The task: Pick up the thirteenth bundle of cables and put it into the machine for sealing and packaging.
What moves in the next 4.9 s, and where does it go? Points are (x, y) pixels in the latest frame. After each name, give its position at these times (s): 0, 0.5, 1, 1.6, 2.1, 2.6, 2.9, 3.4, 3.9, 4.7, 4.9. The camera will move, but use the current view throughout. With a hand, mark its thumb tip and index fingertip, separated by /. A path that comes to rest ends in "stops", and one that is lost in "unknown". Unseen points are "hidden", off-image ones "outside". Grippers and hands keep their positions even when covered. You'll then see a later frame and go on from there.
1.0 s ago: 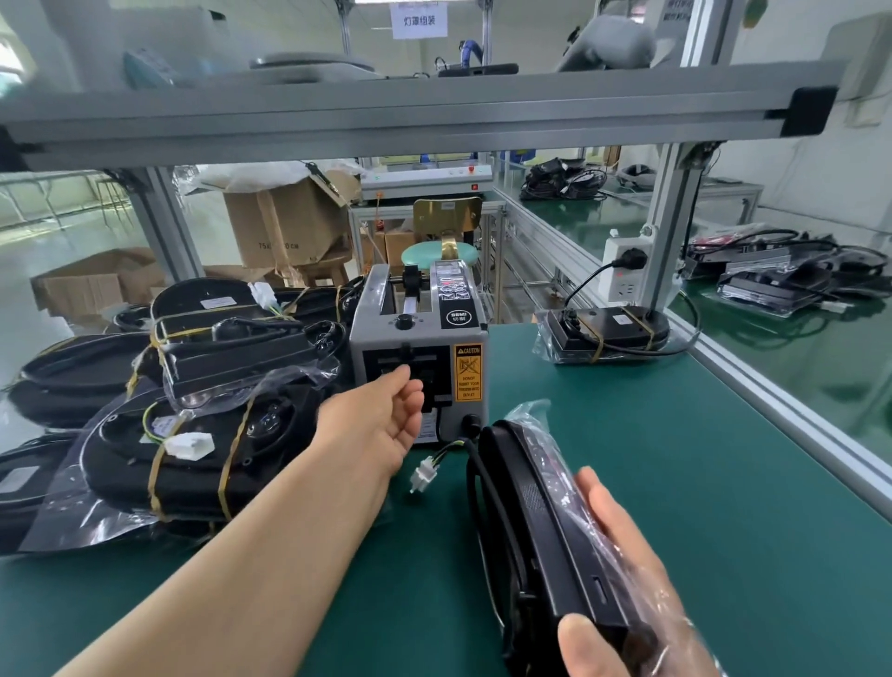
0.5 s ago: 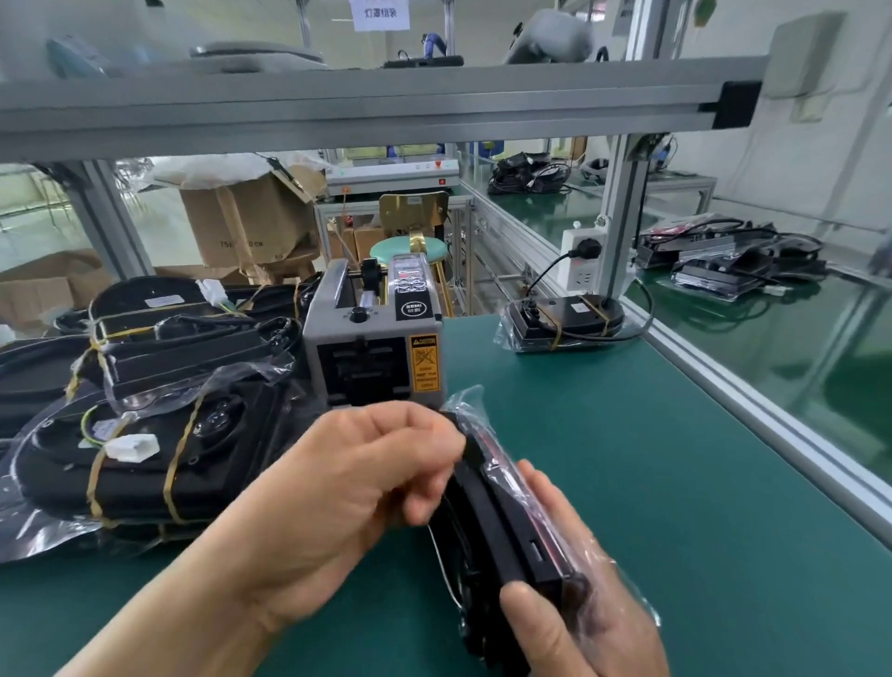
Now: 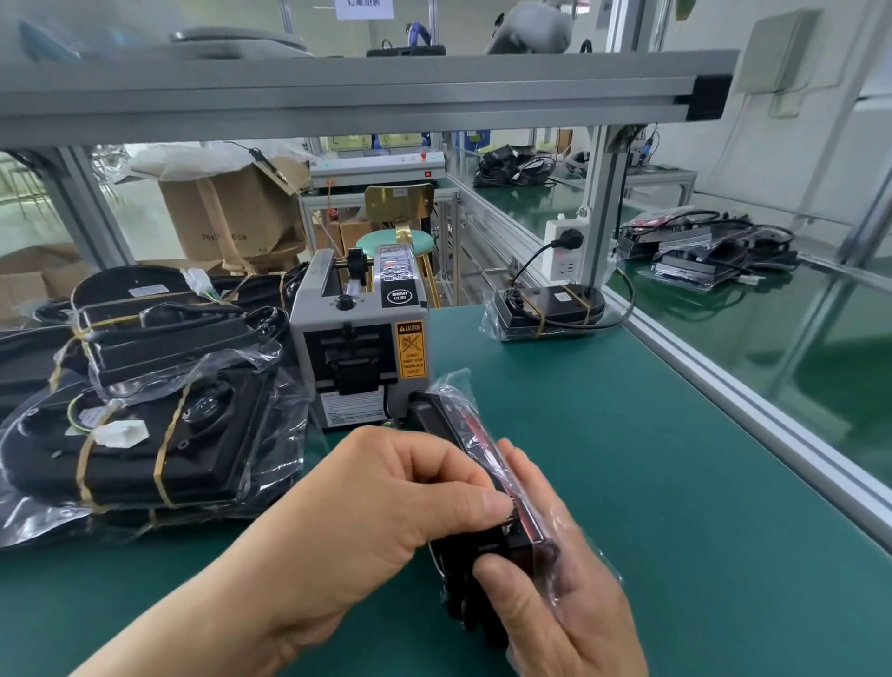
black lamp unit with cable in clear plastic bag: (481, 510) (484, 508) (478, 516) (469, 505) (471, 503) (471, 505) (469, 514) (462, 507) (487, 507) (485, 514) (482, 516)
left hand: (519, 510)/(504, 517) (531, 520)/(504, 515) (508, 489)/(472, 456) (341, 348)/(349, 364) (350, 348)/(348, 354) (420, 420)/(416, 450) (408, 424)/(420, 440) (413, 424)/(426, 444) (434, 387)/(435, 399) (450, 397)/(446, 405) (454, 391)/(451, 400)
right hand: (480, 577)/(505, 440) (482, 584)/(504, 445) (471, 576)/(515, 437) (496, 567)/(528, 429) (509, 581)/(528, 428) (456, 591)/(490, 430) (408, 465)/(475, 432) (451, 411)/(499, 417) (468, 386)/(482, 406) (462, 380)/(471, 395) (468, 385)/(479, 396)

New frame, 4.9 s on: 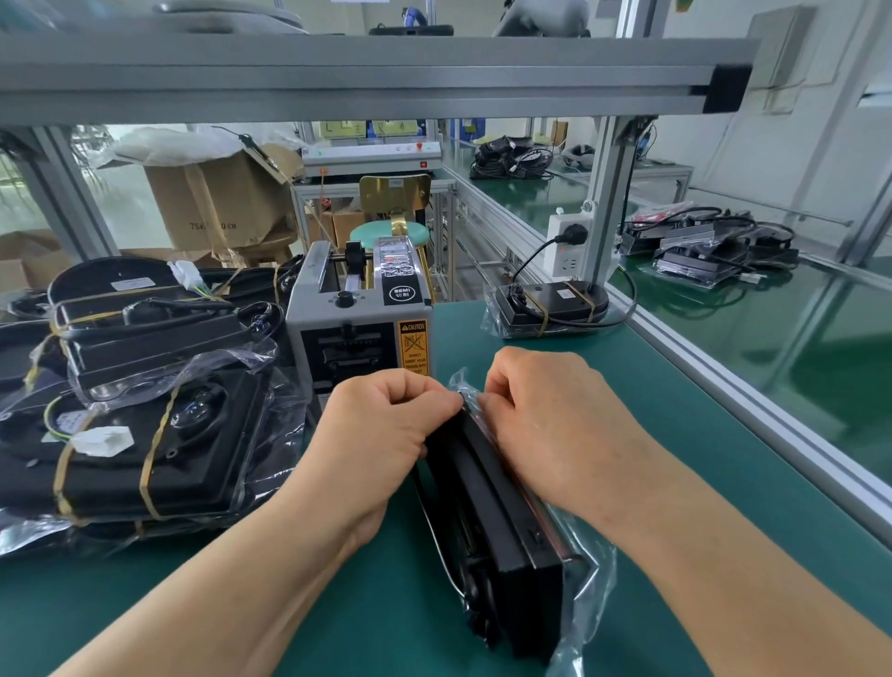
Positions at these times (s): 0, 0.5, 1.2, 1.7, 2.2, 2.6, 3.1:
black lamp unit with cable in clear plastic bag: (495, 530) (497, 531) (493, 532) (447, 547) outside outside (30, 655)
left hand: (463, 396)/(461, 407) (462, 400)/(459, 410) (447, 399)/(434, 380) (414, 395)/(431, 390) outside/(237, 563) outside/(4, 615) (32, 537)/outside
right hand: (478, 389)/(489, 402) (466, 396)/(486, 401) (474, 387)/(485, 403) (446, 643)/(387, 529) outside outside/(118, 549) outside/(89, 541)

